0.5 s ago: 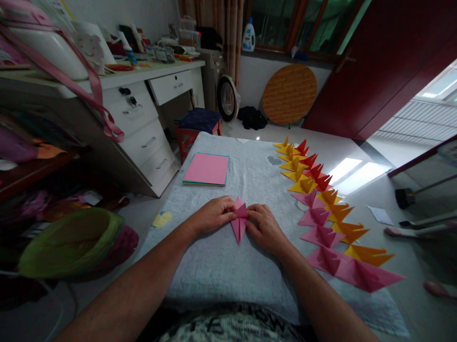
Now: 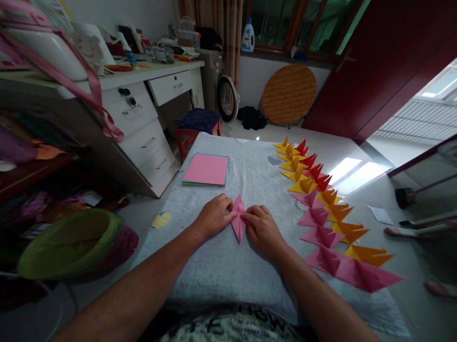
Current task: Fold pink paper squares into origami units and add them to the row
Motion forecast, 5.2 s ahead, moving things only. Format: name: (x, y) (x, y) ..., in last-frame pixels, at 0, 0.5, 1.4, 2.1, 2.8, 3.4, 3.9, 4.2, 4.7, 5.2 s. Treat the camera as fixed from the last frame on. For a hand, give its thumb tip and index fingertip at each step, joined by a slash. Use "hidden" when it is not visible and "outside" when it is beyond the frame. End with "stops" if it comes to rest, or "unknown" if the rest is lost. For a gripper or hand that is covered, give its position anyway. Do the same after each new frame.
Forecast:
pink folded origami paper: (239, 219) (238, 218) (240, 218) (242, 212) (246, 207) (249, 209) (251, 209) (253, 211) stops
left hand: (235, 212)/(231, 214) (233, 212)/(228, 206) (228, 217)/(241, 215) (236, 226)/(246, 215) (242, 213)/(239, 215) (250, 222)/(247, 215) (251, 222)/(249, 216) (251, 227)/(251, 217) (250, 223)/(252, 217) (248, 223)/(250, 217)
right hand: (248, 222)/(238, 220) (249, 228)/(236, 222) (251, 220)/(246, 212) (254, 211)/(251, 215) (256, 212)/(257, 215) (255, 212)/(258, 212) (254, 213)/(256, 215) (255, 214)/(259, 219) (255, 212)/(257, 213) (253, 213)/(254, 215)

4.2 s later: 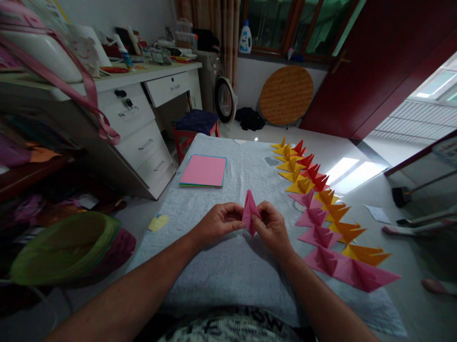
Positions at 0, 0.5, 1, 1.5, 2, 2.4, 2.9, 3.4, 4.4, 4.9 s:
pink folded origami paper: (250, 212) (252, 214) (250, 214) (250, 214) (244, 219) (242, 217) (242, 219) (240, 222) (244, 233) (244, 235)
left hand: (248, 228)/(248, 219) (247, 224)/(250, 218) (245, 224)/(248, 218) (246, 219)/(248, 217) (249, 223)/(246, 217) (249, 220)/(244, 216) (248, 221)/(245, 216) (247, 216)/(243, 219) (251, 231)/(248, 225) (249, 233)/(245, 237)
right hand: (252, 215)/(256, 220) (252, 213)/(254, 215) (250, 214)/(251, 216) (252, 214)/(253, 216) (245, 219)/(246, 223) (242, 223)/(245, 221) (245, 220)/(247, 222) (241, 223)/(243, 228) (245, 217)/(246, 224) (243, 219)/(248, 225)

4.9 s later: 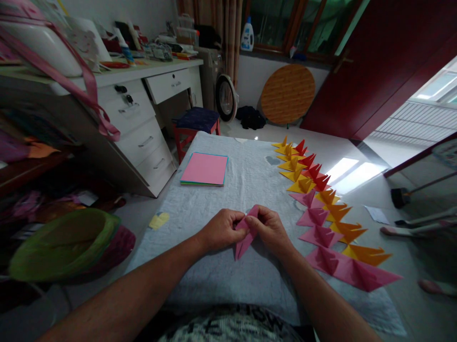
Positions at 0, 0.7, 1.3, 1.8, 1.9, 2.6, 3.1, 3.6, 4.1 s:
pink folded origami paper: (246, 234) (246, 238) (239, 223) (244, 214) (244, 214) (242, 219) (241, 218) (244, 214) (246, 214)
left hand: (251, 232)/(247, 236) (247, 240)/(244, 242) (246, 216)/(244, 201) (252, 224)/(249, 208) (251, 222)/(249, 212) (254, 222)/(249, 219) (249, 217)/(241, 224) (245, 215)/(240, 225) (244, 217)/(241, 226)
right hand: (245, 218)/(250, 224) (265, 203)/(264, 211) (249, 224)/(242, 215) (246, 219)/(247, 226) (245, 220)/(245, 226) (249, 217)/(251, 218) (254, 212)/(258, 214) (258, 210)/(258, 213) (259, 210)/(258, 212)

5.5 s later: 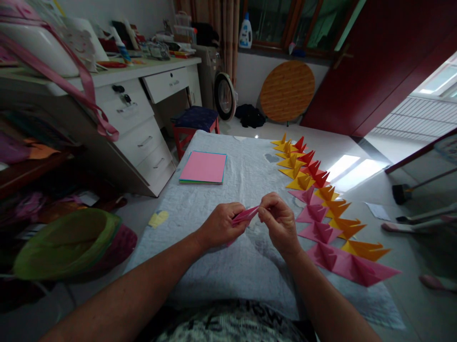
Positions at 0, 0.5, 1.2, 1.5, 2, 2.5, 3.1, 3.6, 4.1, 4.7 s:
left hand: (248, 221)/(239, 228) (251, 226)/(242, 228) (256, 225)/(252, 225) (254, 220)/(249, 220) (253, 219)/(253, 221) (256, 225)/(250, 227) (248, 208)/(246, 213) (252, 220)/(243, 227) (253, 223)/(246, 230) (253, 219)/(247, 226)
right hand: (259, 208)/(261, 215) (253, 208)/(253, 213) (263, 203)/(261, 213) (243, 214)/(247, 216) (250, 210)/(251, 218) (250, 209)/(255, 217) (247, 212)/(249, 220) (247, 213)/(249, 218) (250, 211)/(257, 217) (272, 197)/(266, 199)

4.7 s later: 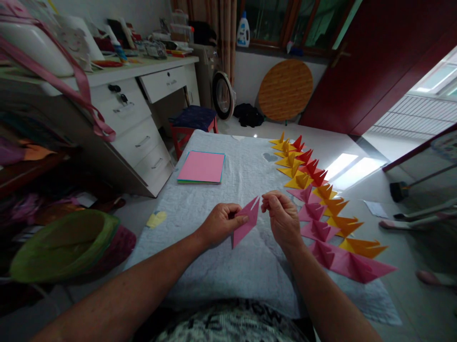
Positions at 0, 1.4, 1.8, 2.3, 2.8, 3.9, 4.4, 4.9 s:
pink folded origami paper: (246, 221) (240, 203) (241, 215) stops
left hand: (251, 219)/(245, 225) (239, 201)/(233, 211) (236, 211)/(236, 204) (238, 213)/(240, 216) (238, 207)/(236, 208) (234, 205)/(237, 203) (233, 218)/(235, 217) (230, 218)/(230, 220)
right hand: (269, 197)/(264, 198) (255, 211)/(243, 208) (248, 214)/(239, 215) (246, 215)/(243, 218) (250, 207)/(251, 202) (246, 220)/(240, 219) (248, 222)/(242, 220) (259, 221)/(249, 218)

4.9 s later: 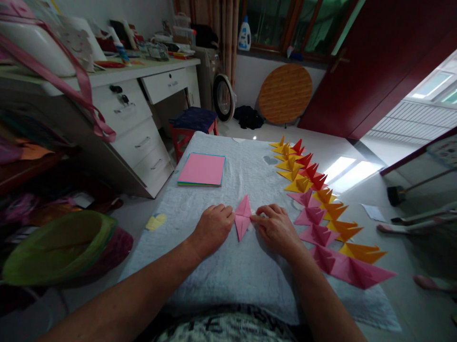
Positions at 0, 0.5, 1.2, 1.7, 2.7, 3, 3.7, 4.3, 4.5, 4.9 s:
pink folded origami paper: (243, 218) (244, 217) (236, 202) (237, 212) (241, 217) (242, 217) (242, 210) stops
left hand: (230, 221)/(231, 223) (235, 217)/(244, 217) (244, 210)/(239, 196) (239, 206)/(234, 198) (235, 224)/(239, 220) (236, 221)/(236, 222) (236, 210)/(234, 215) (237, 211)/(245, 204) (242, 209)/(252, 207) (240, 206)/(247, 204)
right hand: (260, 225)/(249, 222) (249, 217)/(253, 217) (249, 230)/(239, 203) (248, 220)/(239, 209) (249, 219)/(243, 219) (248, 223)/(239, 221) (248, 212)/(247, 216) stops

